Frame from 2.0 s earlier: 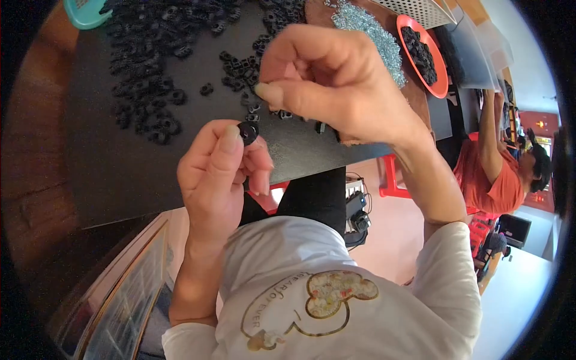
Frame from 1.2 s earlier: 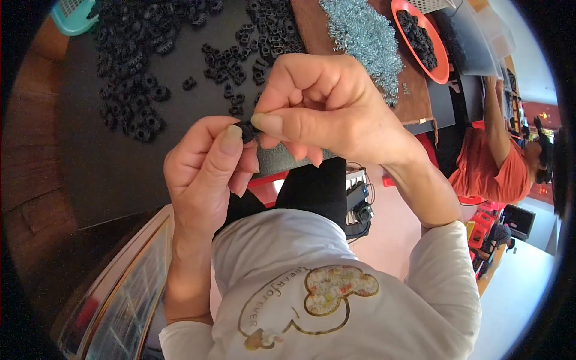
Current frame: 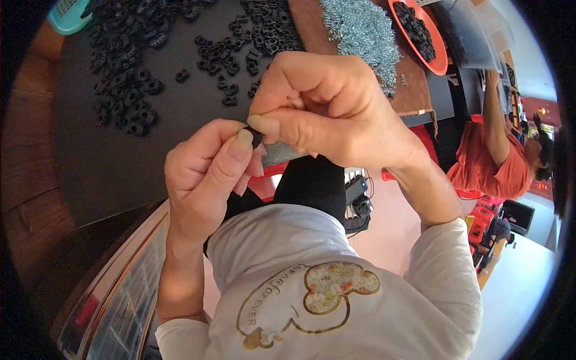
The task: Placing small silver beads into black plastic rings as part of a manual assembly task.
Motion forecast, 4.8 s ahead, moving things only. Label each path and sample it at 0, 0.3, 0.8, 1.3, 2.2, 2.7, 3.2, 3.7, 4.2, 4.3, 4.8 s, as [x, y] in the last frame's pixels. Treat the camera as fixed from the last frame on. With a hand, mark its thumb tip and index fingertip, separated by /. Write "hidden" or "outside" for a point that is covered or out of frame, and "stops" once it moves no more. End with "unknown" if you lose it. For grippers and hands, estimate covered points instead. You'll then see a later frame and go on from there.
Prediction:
black plastic ring housing: [253, 137] [241, 119] [248, 123] [242, 127] [340, 66] hidden hidden hidden hidden hidden hidden
black plastic ring housing: hidden hidden hidden hidden hidden hidden hidden [192, 44] [199, 44] [200, 43] [207, 43]
left hand: [239, 135]/[256, 142] [230, 122]/[251, 131] [230, 123]/[254, 118] [227, 128]/[240, 106] [223, 126]/[256, 124] [235, 128]/[260, 132] [243, 129]/[264, 132] [253, 136]/[266, 138] unknown
right hand: [263, 128]/[274, 124] [251, 114]/[258, 106] [254, 147]/[253, 95] [250, 139]/[270, 121] [337, 86]/[364, 72] [426, 25]/[428, 21] [228, 18]/[218, 10] [214, 47]/[201, 40] [222, 33]/[211, 26] [211, 40]/[196, 31] [230, 40]/[217, 36]

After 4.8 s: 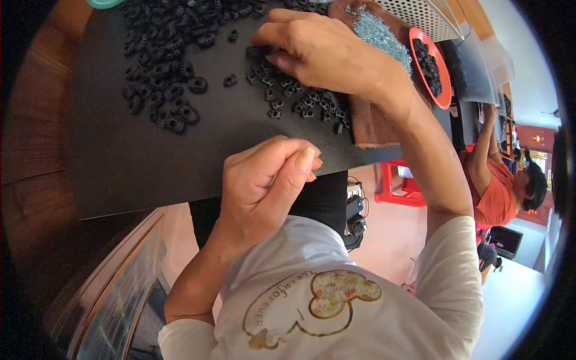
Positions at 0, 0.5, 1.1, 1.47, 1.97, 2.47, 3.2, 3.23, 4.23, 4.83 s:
black plastic ring housing: [256, 53] [257, 46] [274, 110] [269, 133] [290, 138] [294, 158] [282, 147] [282, 147] [279, 149] [279, 151]
right hand: [279, 56]/[266, 48] [264, 55]/[247, 36] [290, 107]/[273, 82] [301, 142]/[294, 102] [310, 158]/[308, 145] [307, 69]/[293, 62] [278, 37]/[264, 29] [278, 39]/[263, 31] [401, 64]/[397, 54] [378, 78]/[374, 67]

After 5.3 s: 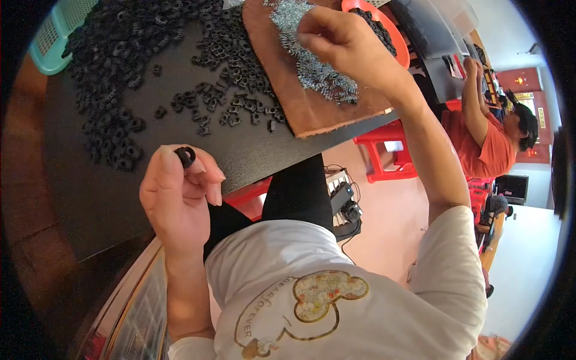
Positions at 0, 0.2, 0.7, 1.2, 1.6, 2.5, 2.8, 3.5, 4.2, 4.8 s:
black plastic ring housing: [184, 157] [177, 149] [180, 148] [176, 148] [180, 155] [202, 156] [201, 156] [196, 159] [206, 156] [211, 158]
small black plastic insert: [157, 70] [157, 70] [157, 70] [157, 70] [157, 70] hidden hidden [209, 149] [214, 153] hidden
small silver spring: hidden [298, 47] [182, 136] [182, 147] [182, 155] [204, 156] [204, 156] [200, 157] hidden hidden
left hand: [163, 153]/[196, 168] [151, 147]/[190, 159] [153, 145]/[191, 158] [153, 145]/[189, 158] [157, 143]/[190, 154] [182, 152]/[207, 168] [182, 152]/[207, 166] [173, 157]/[200, 157] [183, 150]/[210, 153] [196, 156]/[212, 156]
right hand: [307, 43]/[307, 41] [303, 44]/[304, 49] [191, 129]/[199, 123] [187, 145]/[182, 136] [195, 167]/[186, 147] [166, 72]/[160, 67] [167, 75]/[164, 72] [221, 142]/[207, 143] [227, 150]/[222, 147] [231, 152]/[233, 154]

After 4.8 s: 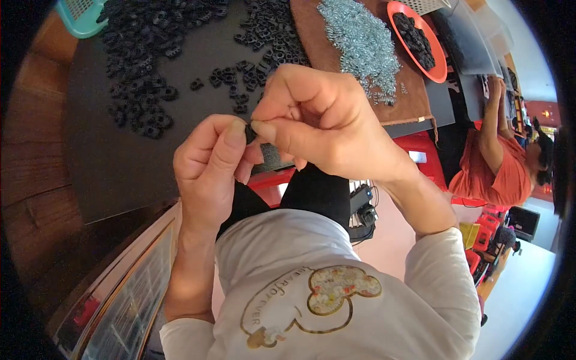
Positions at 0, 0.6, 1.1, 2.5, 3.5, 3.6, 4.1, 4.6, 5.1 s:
black plastic ring housing: [248, 133] [251, 135] [252, 135] [260, 147] [266, 148] [270, 148] [264, 142] [255, 129] [265, 125]
left hand: [232, 129]/[249, 132] [235, 127]/[252, 137] [236, 129]/[251, 132] [249, 147]/[266, 143] [253, 144]/[262, 144] [257, 143]/[265, 147] [252, 134]/[265, 136] [244, 129]/[259, 129] [253, 124]/[269, 130]
right hand: [271, 130]/[273, 132] [272, 136]/[270, 136] [274, 136]/[276, 136] [281, 142]/[279, 138] [281, 146]/[289, 146] [286, 146]/[292, 147] [276, 141]/[283, 138] [271, 125]/[274, 130] [267, 154]/[282, 116]

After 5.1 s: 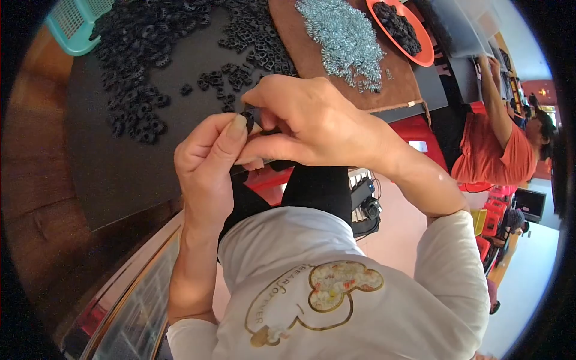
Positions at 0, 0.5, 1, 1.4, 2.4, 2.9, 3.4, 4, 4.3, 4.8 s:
black plastic ring housing: [163, 61] [163, 61] [163, 61] [163, 61] [163, 61] [171, 64] [183, 68] [227, 124] [223, 121] [234, 140]
left hand: [236, 121]/[254, 127] [244, 129]/[262, 130] [234, 127]/[252, 127] [235, 137]/[249, 134] [240, 133]/[259, 139] [244, 131]/[263, 138] [221, 125]/[246, 130] [210, 118]/[233, 120] [202, 121]/[232, 120] [222, 135]/[240, 143]
right hand: [251, 149]/[263, 112] [258, 139]/[272, 116] [256, 136]/[261, 110] [260, 153]/[278, 134] [282, 32]/[276, 19] [175, 67]/[176, 60] [204, 77]/[195, 61] [252, 128]/[239, 109] [247, 130]/[240, 116] [203, 95]/[198, 82]

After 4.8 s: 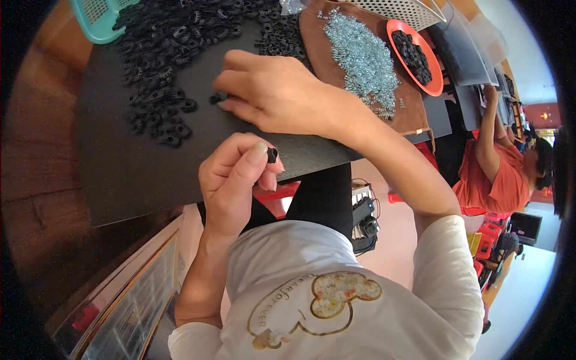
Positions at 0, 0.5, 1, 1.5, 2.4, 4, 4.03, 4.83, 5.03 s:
black plastic ring housing: [271, 155] [262, 151] [269, 152] [270, 150] [262, 145] [250, 136] stops
small black plastic insert: [216, 98] [220, 90] [224, 83] stops
left hand: [256, 148]/[271, 158] [248, 148]/[264, 155] [250, 147]/[265, 157] [249, 142]/[263, 151] [240, 139]/[259, 149] [226, 127]/[258, 141] [226, 128]/[258, 142] [229, 133]/[257, 143] [228, 132]/[256, 144]
right hand: [235, 106]/[231, 93] [239, 87]/[233, 76] [394, 49]/[385, 31] [390, 48]/[388, 43] [382, 41]/[378, 39] [273, 125]/[255, 114] [273, 125]/[255, 114] [252, 87]/[254, 85] [233, 72]/[226, 65]

